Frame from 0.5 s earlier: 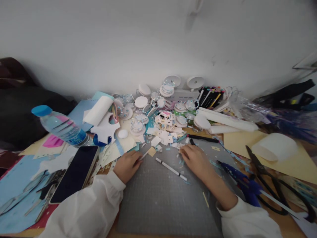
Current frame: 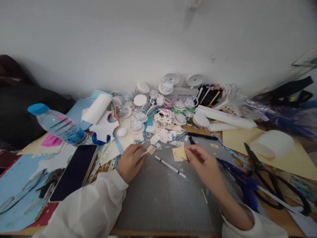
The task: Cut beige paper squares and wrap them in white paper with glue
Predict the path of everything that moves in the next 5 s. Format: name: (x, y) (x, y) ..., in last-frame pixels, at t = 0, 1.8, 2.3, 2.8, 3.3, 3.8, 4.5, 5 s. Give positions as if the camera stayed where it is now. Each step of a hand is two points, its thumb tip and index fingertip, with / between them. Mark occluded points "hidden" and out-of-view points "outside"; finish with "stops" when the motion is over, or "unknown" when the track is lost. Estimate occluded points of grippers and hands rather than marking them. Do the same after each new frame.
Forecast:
larger beige paper square: (179, 154) (154, 181) (137, 166) (154, 177) (155, 188) stops
smaller beige paper square: (151, 149) (151, 149) (151, 149) (151, 149) (151, 149) (149, 142) (162, 164) (141, 157)
white pen with black bands: (170, 167) (170, 167) (171, 165) (170, 163) (159, 162) (166, 155) (174, 158) (180, 160)
left hand: (147, 154)/(148, 152) (149, 182)/(156, 183) (132, 171)/(132, 164) (149, 177)/(152, 179) (150, 157)/(151, 154) (147, 147)/(147, 149) (155, 156)/(154, 162) (137, 156)/(139, 156)
right hand: (186, 150)/(184, 151) (171, 197)/(165, 197) (184, 190)/(174, 179) (182, 184)/(174, 180) (166, 175)/(163, 171) (175, 165)/(169, 156) (165, 169)/(161, 156) (228, 178)/(231, 168)

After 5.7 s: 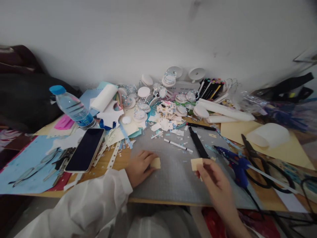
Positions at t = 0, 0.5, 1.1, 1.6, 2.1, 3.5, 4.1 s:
larger beige paper square: (156, 163) (155, 144) stops
smaller beige paper square: (197, 164) (179, 172) (161, 160) (163, 162) (162, 159) (161, 163) (162, 163)
left hand: (156, 168)/(158, 157) (156, 160)/(161, 157) (180, 201)/(176, 179) (174, 187)/(175, 180) (174, 184)/(173, 178) (173, 190)/(173, 182) (173, 189)/(173, 180)
right hand: (199, 165)/(197, 165) (182, 170)/(183, 170) (166, 164)/(164, 164) (172, 167)/(169, 167) (171, 171)/(165, 165) stops

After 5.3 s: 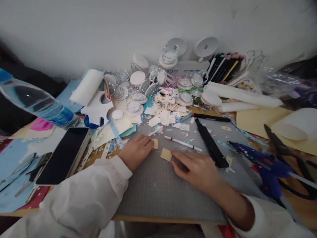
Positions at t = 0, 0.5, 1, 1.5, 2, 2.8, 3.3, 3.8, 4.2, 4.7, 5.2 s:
larger beige paper square: (155, 143) (164, 179) (166, 177) (167, 174) (167, 174) (166, 174) (166, 173) (166, 176) stops
left hand: (153, 147)/(152, 145) (164, 201)/(170, 190) (165, 203)/(170, 191) (163, 198)/(170, 187) (163, 190)/(169, 182) (163, 191)/(169, 182) (164, 193)/(170, 183) (161, 201)/(169, 195) (167, 204)/(168, 187) (169, 205)/(168, 187) (169, 205)/(166, 186)
right hand: (175, 161)/(172, 154) (180, 159)/(174, 155) (173, 186)/(168, 175) (172, 182)/(168, 171) (172, 182)/(169, 174) (172, 183)/(168, 174) (172, 183)/(168, 173) (173, 179)/(169, 173) (175, 179)/(169, 176) stops

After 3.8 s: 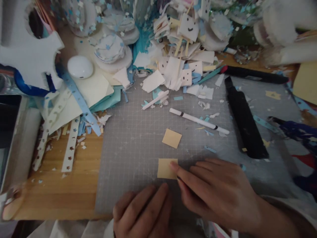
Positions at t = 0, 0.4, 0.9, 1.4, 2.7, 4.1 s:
left hand: (160, 209)/(172, 197) (168, 207)/(170, 185) (172, 210)/(170, 186) (172, 211)/(168, 185) (171, 207)/(168, 184) (180, 221)/(175, 190)
right hand: (180, 177)/(173, 167) (183, 178)/(172, 170) (185, 178)/(172, 169) (184, 178)/(172, 169) (176, 181)/(171, 168) (244, 130)/(258, 111)

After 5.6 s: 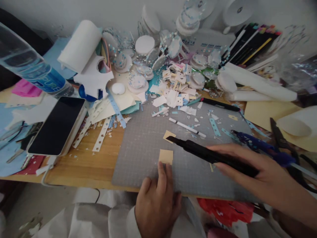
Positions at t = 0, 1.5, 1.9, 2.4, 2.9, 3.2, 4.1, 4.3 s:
black utility knife: (215, 157) (226, 146) (215, 156) (209, 162) (208, 163) (207, 163) (204, 167) (205, 168)
right hand: (214, 163)/(205, 149) (190, 145)/(193, 142) (190, 151)/(186, 151) (178, 156)/(183, 162) (176, 158)/(180, 161) (176, 157)/(180, 161) (177, 161)/(181, 162) (178, 162)/(182, 162)

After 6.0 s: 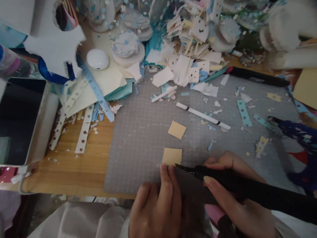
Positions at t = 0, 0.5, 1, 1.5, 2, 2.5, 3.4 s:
larger beige paper square: (172, 157) (172, 157) (174, 162) (172, 161) (161, 165) (127, 141) (173, 195)
black utility knife: (248, 189) (268, 179) (264, 188) (259, 198) (212, 201) (231, 216) (259, 229)
thin beige paper strip: hidden hidden hidden hidden (167, 174) (182, 184) (102, 145)
left hand: (179, 193)/(172, 169) (179, 192)/(171, 169) (173, 174)/(172, 168) (169, 162)/(167, 161) (161, 172)/(161, 172) (128, 144)/(130, 139) (176, 209)/(174, 189)
right hand: (204, 174)/(209, 174) (230, 166)/(233, 169) unknown

